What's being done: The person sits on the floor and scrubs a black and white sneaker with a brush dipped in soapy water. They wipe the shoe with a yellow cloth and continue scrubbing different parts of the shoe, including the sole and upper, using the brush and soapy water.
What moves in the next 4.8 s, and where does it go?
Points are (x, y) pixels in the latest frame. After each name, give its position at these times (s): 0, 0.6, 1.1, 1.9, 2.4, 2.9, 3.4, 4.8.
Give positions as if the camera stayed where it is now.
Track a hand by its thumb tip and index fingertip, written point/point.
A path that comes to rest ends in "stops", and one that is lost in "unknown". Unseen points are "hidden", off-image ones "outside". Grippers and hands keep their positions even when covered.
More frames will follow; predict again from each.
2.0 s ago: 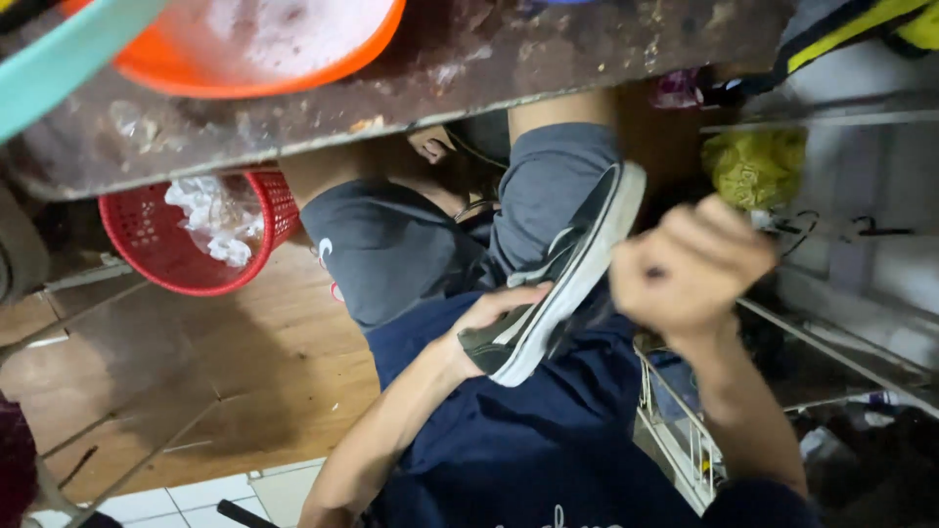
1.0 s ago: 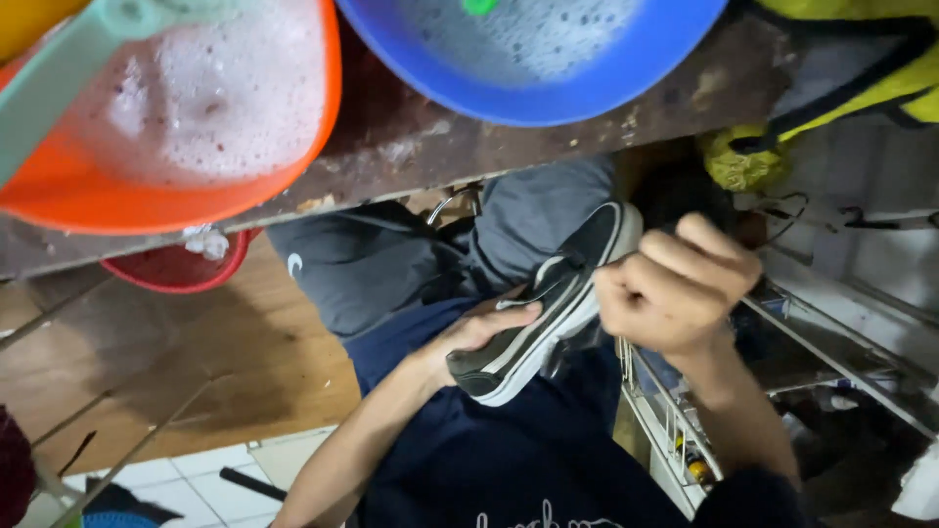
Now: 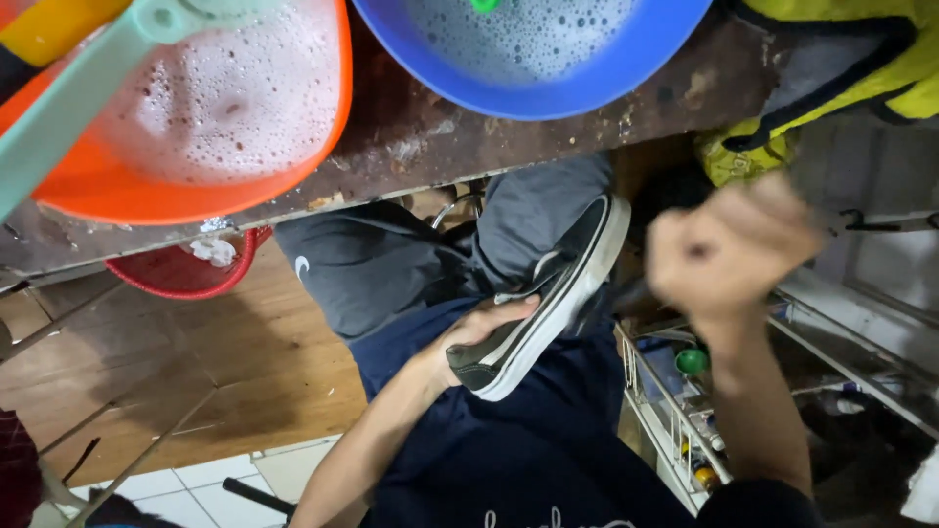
black scrubbing brush: (634, 296) (581, 325) (612, 302) (640, 279) (590, 316) (556, 356) (553, 356) (645, 265)
left hand: (535, 303)/(550, 317) (537, 303)/(545, 320) (533, 295)/(547, 312) (543, 314)/(534, 331) (538, 297)/(533, 326) (534, 297)/(544, 315) (541, 295)/(551, 312) (532, 304)/(546, 318)
right hand: (700, 212)/(707, 264) (659, 242)/(669, 301) (682, 239)/(677, 291) (684, 206)/(694, 277) (659, 260)/(663, 315) (625, 272)/(629, 327) (635, 278)/(643, 334) (700, 195)/(702, 248)

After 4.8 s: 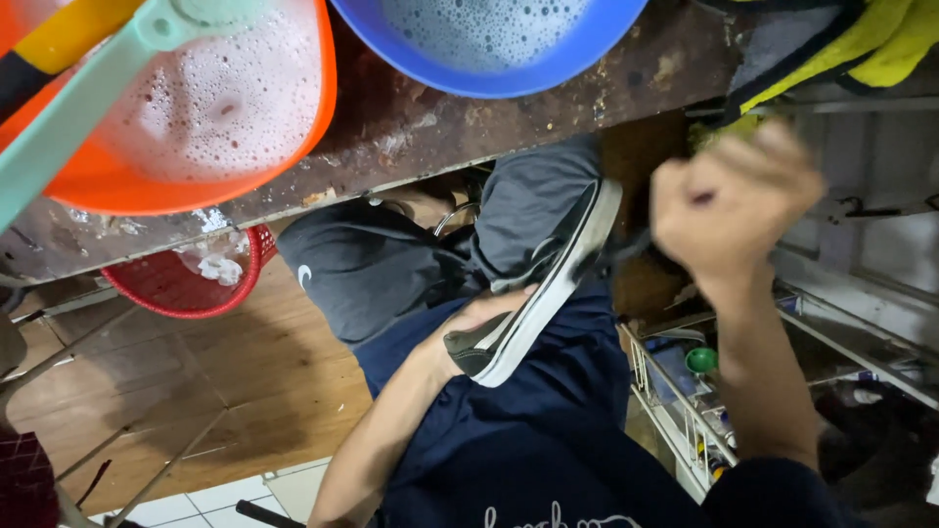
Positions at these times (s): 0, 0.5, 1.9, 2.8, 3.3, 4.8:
black scrubbing brush: (637, 246) (644, 248) (643, 285) (627, 271) (632, 265) (549, 351)
left hand: (531, 297)/(545, 310) (540, 297)/(549, 311) (547, 302)/(556, 317) (535, 291)/(551, 308) (530, 288)/(556, 299) (546, 276)/(542, 306)
right hand: (685, 174)/(691, 226) (702, 169)/(705, 224) (711, 201)/(713, 258) (696, 204)/(698, 256) (698, 190)/(695, 251) (628, 242)/(632, 293)

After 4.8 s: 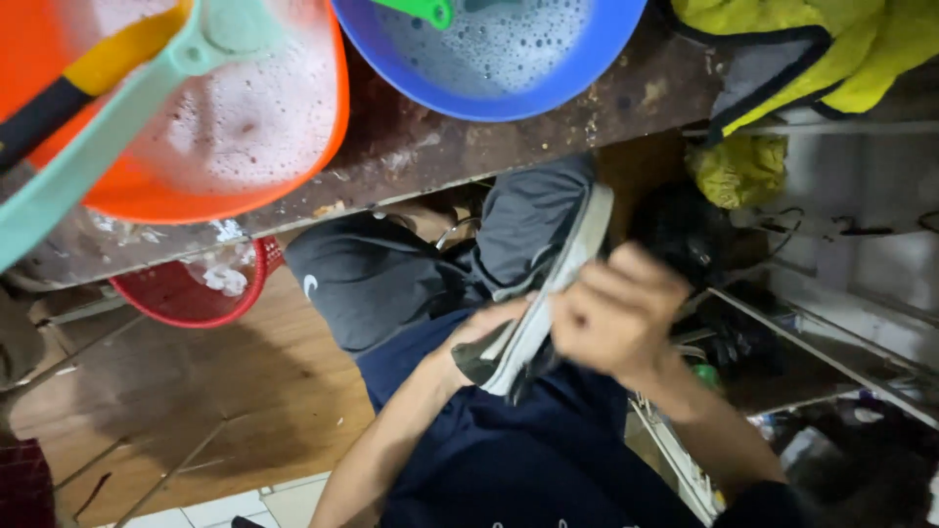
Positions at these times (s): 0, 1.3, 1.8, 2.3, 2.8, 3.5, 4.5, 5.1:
black and white sneaker: (540, 301) (538, 304) (536, 291) (528, 292) (522, 297) (534, 294) (488, 303) (469, 302)
black scrubbing brush: (543, 364) (599, 298) (617, 275) (606, 281) (576, 312) (572, 311) (714, 232) (319, 47)
left hand: (542, 291)/(537, 320) (537, 306)/(545, 327) (529, 299)/(545, 307) (517, 297)/(562, 292) (524, 288)/(525, 319) (527, 298)/(542, 307) (485, 293)/(535, 293) (467, 290)/(514, 286)
right hand: (619, 259)/(623, 307) (674, 207)/(677, 263) (681, 221)/(681, 273) (644, 225)/(649, 280) (614, 247)/(619, 295) (636, 227)/(638, 277) (835, 72)/(778, 193) outside

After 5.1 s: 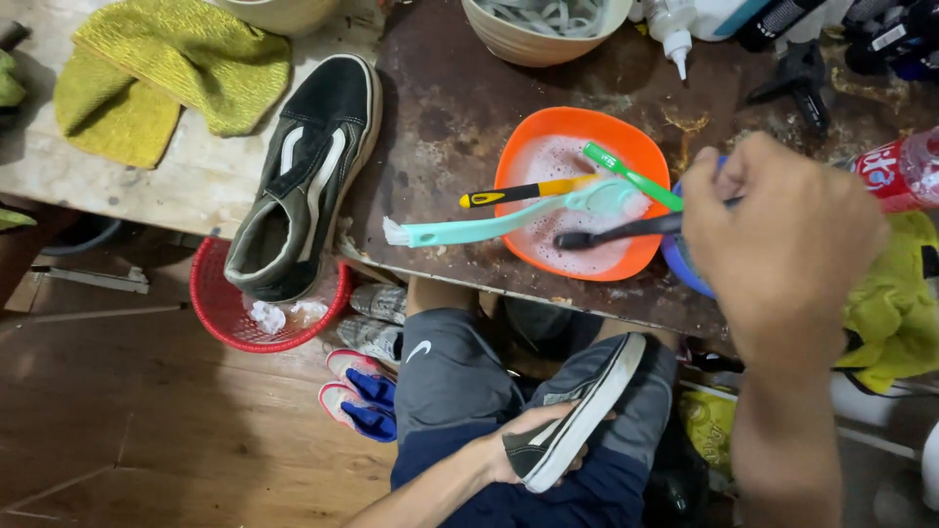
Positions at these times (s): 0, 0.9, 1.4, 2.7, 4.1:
black and white sneaker: (577, 415) (561, 412) (565, 410) (617, 474) (608, 467)
black scrubbing brush: (646, 227) (614, 223) stops
yellow cloth with black trim: (889, 301) (889, 301) (880, 278) (689, 487) (682, 494)
left hand: (584, 404)/(617, 417) (568, 412)/(597, 411) (563, 416)/(596, 418) outside/(616, 476) (611, 497)/(612, 445)
right hand: (719, 142)/(729, 205) (899, 301)/outside (856, 286)/(912, 281) outside/(746, 467) outside

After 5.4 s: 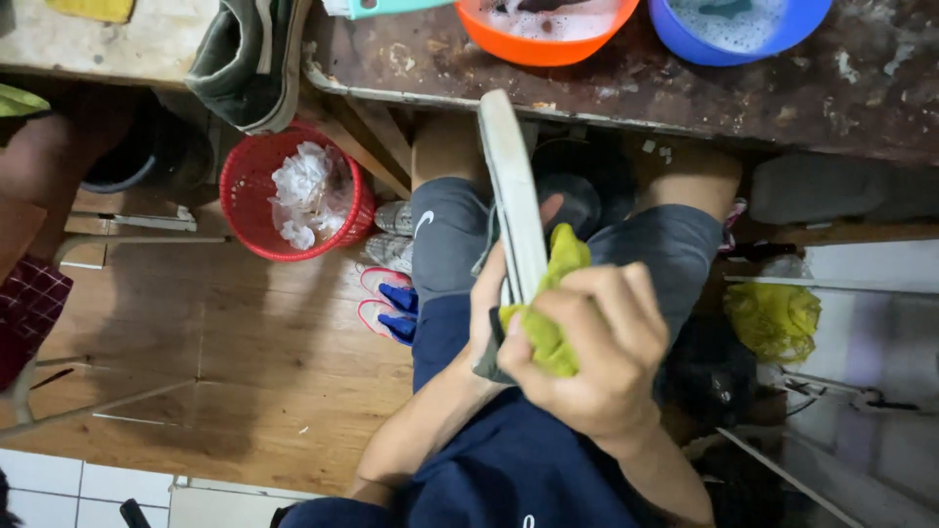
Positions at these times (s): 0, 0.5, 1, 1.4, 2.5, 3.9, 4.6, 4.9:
black and white sneaker: (512, 227) (574, 278) (598, 263) (630, 235) (550, 222) (549, 233) (556, 229) (559, 228)
black scrubbing brush: (546, 4) (546, 4) (546, 4) (546, 4) outside outside outside (865, 36)
yellow cloth with black trim: (555, 301) (638, 372) (926, 44) stops
left hand: (523, 231)/(562, 200) (580, 265)/(633, 254) (589, 280)/(630, 292) (598, 283)/(631, 256) (545, 242)/(569, 208) (564, 227)/(587, 212) (566, 231)/(602, 196) (571, 229)/(595, 181)
right hand: (519, 314)/(539, 310) (621, 434)/(641, 418) outside (650, 243)/(758, 124) outside outside outside outside

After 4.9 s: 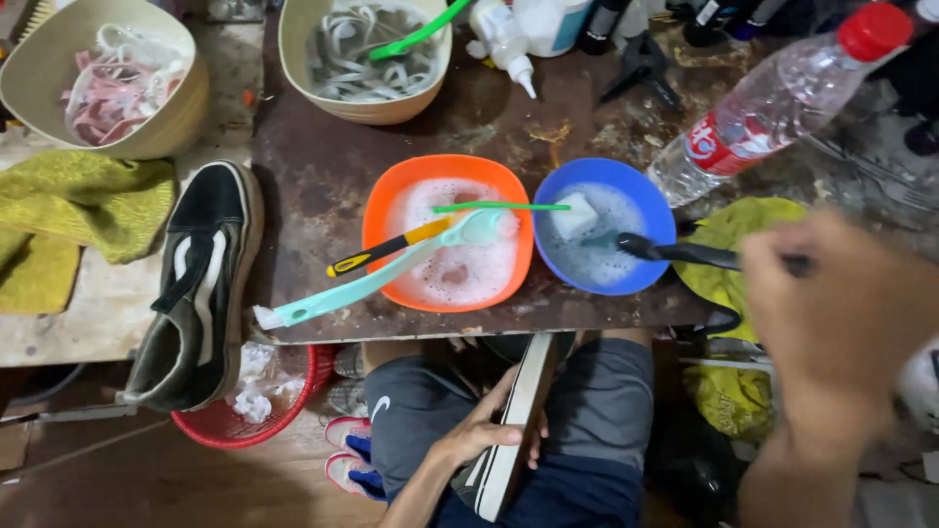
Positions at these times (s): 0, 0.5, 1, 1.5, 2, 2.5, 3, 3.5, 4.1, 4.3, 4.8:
black and white sneaker: (511, 425) (510, 448) (505, 457) (503, 496) (495, 477) (512, 486) (518, 492) outside outside outside outside
black scrubbing brush: (710, 257) (668, 247) (685, 249) (693, 238) (678, 395) (604, 425) (621, 436) (632, 502) outside (653, 523) (642, 516)
left hand: (521, 435)/(535, 362) (492, 423)/(534, 386) (495, 413)/(545, 447) (503, 455)/(545, 458) (515, 403)/(568, 412) (543, 426)/(562, 403) (553, 432)/(575, 420) (555, 479)/(584, 454) (568, 505)/(595, 478) (567, 496)/(588, 495) (563, 490)/(583, 493)
right hand: (784, 227)/(773, 235) (748, 198)/(751, 252) (783, 217)/(773, 267) (795, 195)/(778, 258) (723, 320)/(741, 370) (582, 371)/(632, 388) (652, 374)/(669, 410) (683, 441)/(721, 506) (700, 494)/outside (727, 488)/outside (700, 468)/(714, 520)

